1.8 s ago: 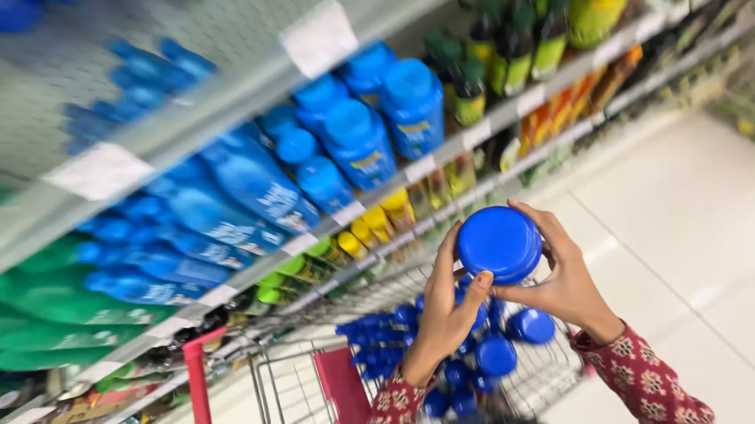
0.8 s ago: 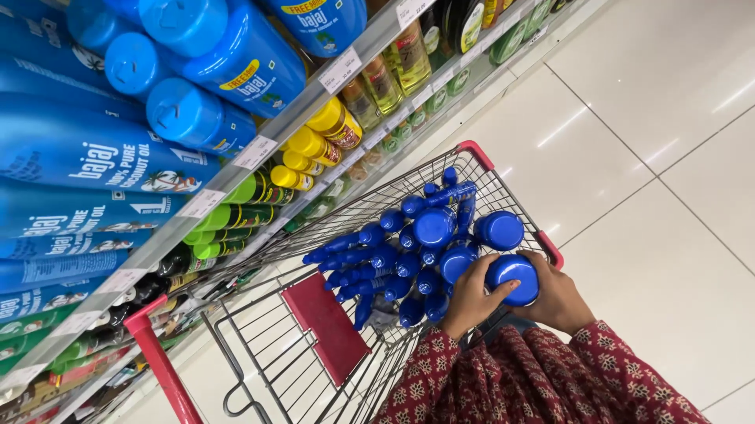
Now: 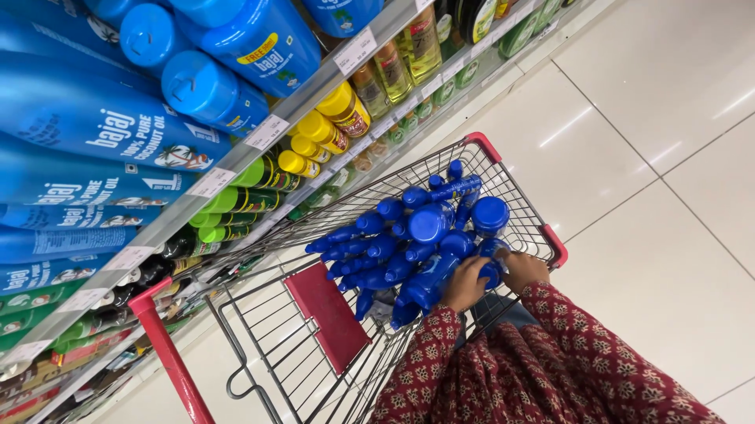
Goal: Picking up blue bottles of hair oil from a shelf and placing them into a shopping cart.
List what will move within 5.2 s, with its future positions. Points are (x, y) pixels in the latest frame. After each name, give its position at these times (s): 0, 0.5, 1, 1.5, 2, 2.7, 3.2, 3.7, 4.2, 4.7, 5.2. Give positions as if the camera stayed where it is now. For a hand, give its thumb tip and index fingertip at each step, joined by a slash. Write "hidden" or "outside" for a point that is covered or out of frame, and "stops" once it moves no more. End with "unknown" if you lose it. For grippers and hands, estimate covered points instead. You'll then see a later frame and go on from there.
blue hair oil jar: (488, 266) (488, 285) stops
tall blue hair oil bottle: hidden hidden hidden hidden hidden hidden hidden outside (356, 285) (406, 322) (420, 334)
left hand: (489, 280)/(491, 260) (441, 241)/(437, 227) outside unknown
right hand: (502, 276)/(499, 253) (451, 231)/(444, 218) (8, 80)/outside unknown

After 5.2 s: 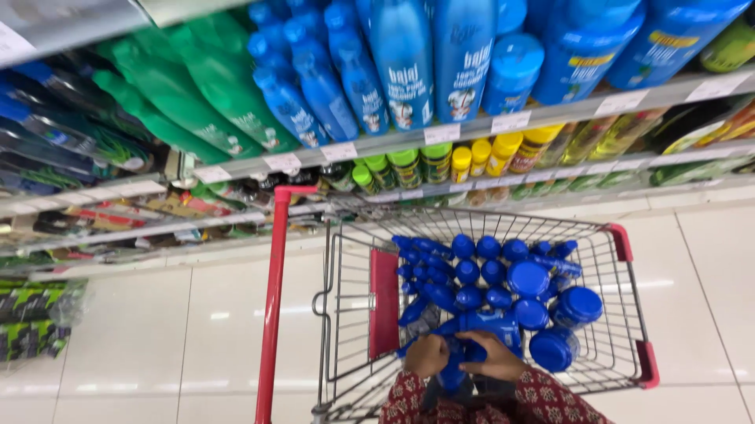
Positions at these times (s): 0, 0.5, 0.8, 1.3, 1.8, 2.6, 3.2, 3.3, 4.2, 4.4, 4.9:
tall blue hair oil bottle: (452, 363) hidden hidden hidden hidden hidden (463, 387) stops
blue hair oil jar: hidden hidden hidden outside outside hidden (548, 249) (527, 272) (527, 332) (531, 340) (531, 340)
left hand: (446, 355)/(445, 348) (490, 233)/(491, 216) outside outside outside outside (551, 297)/(498, 197) (539, 315)/(498, 242) (530, 357)/(516, 309) (526, 337)/(525, 308) (624, 172)/(628, 149)
right hand: (463, 370)/(456, 332) (479, 244)/(486, 236) outside outside outside unknown

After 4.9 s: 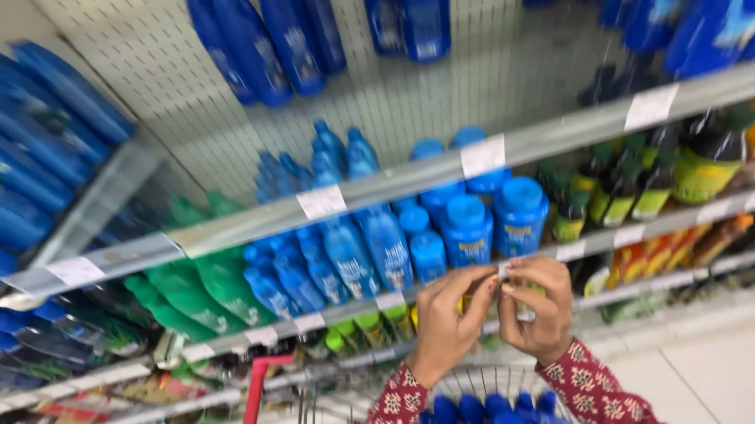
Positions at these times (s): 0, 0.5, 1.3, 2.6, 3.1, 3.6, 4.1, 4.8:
blue hair oil jar: (426, 28) (426, 28) (455, 2) (576, 401) outside outside outside outside
left hand: (493, 281)/(492, 269) (442, 19)/(434, 23) outside outside/(534, 373) outside outside outside outside
right hand: (506, 279)/(513, 279) (461, 35)/(461, 9) (450, 26)/outside outside/(586, 358) outside outside outside outside

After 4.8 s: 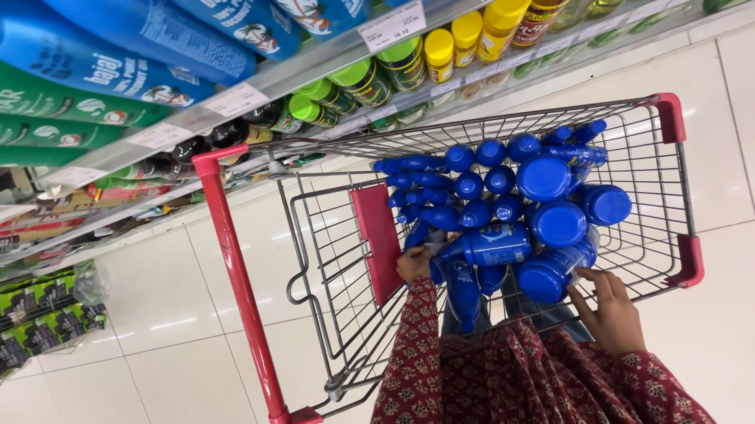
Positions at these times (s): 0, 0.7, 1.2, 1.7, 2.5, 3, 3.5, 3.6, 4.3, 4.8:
grey polka-dot cloth: (432, 250) (440, 278) (473, 267) (546, 273) (484, 234) (644, 341) hidden hidden hidden outside
left hand: (429, 249)/(422, 247) (435, 270)/(428, 256) (458, 278)/(436, 242) (439, 269)/(432, 252) (313, 220)/(331, 226) (575, 314)/(541, 208) unknown
right hand: (570, 290)/(581, 273) (485, 289)/(484, 260) (495, 253)/(485, 247) (616, 196)/(616, 187) (647, 134)/(614, 111) (615, 326)/(561, 235) unknown

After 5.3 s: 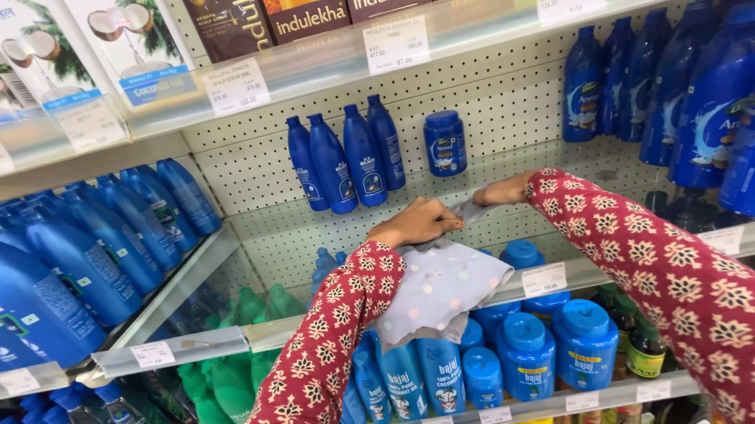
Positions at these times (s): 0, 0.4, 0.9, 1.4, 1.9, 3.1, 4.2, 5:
grey polka-dot cloth: (439, 277) (440, 284) (435, 288) (423, 281) (431, 263) (451, 259) (479, 254) (450, 262)
left hand: (459, 225)/(458, 224) (463, 212)/(460, 222) (482, 246)/(491, 243) (469, 217)/(473, 215) (453, 208)/(455, 200) (456, 211)/(454, 201) (504, 236)/(484, 211) (473, 236)/(466, 210)
right hand: (475, 200)/(482, 203) (495, 201)/(487, 205) (506, 243)/(503, 239) (476, 211)/(469, 205) (467, 186)/(461, 191) (453, 196)/(453, 191) (500, 211)/(496, 198) (468, 215)/(470, 200)

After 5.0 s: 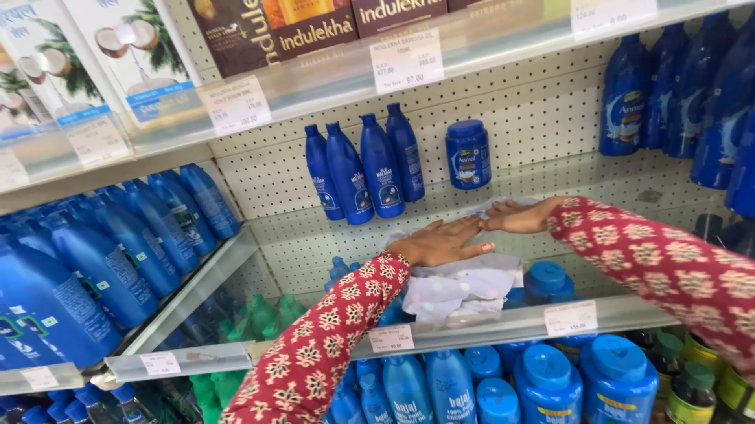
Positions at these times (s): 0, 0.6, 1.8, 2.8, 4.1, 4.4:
grey polka-dot cloth: (462, 277) (459, 273) (520, 262) (509, 150) (639, 217) (534, 212)
left hand: (487, 252)/(482, 222) (472, 237)/(454, 214) (548, 257)/(532, 230) (461, 102)/(468, 92) (628, 229)/(606, 195) (518, 221)/(503, 197)
right hand: (484, 227)/(488, 210) (451, 211)/(454, 202) (558, 225)/(544, 215) (517, 130)/(516, 119) (618, 216)/(609, 201) (510, 205)/(512, 190)

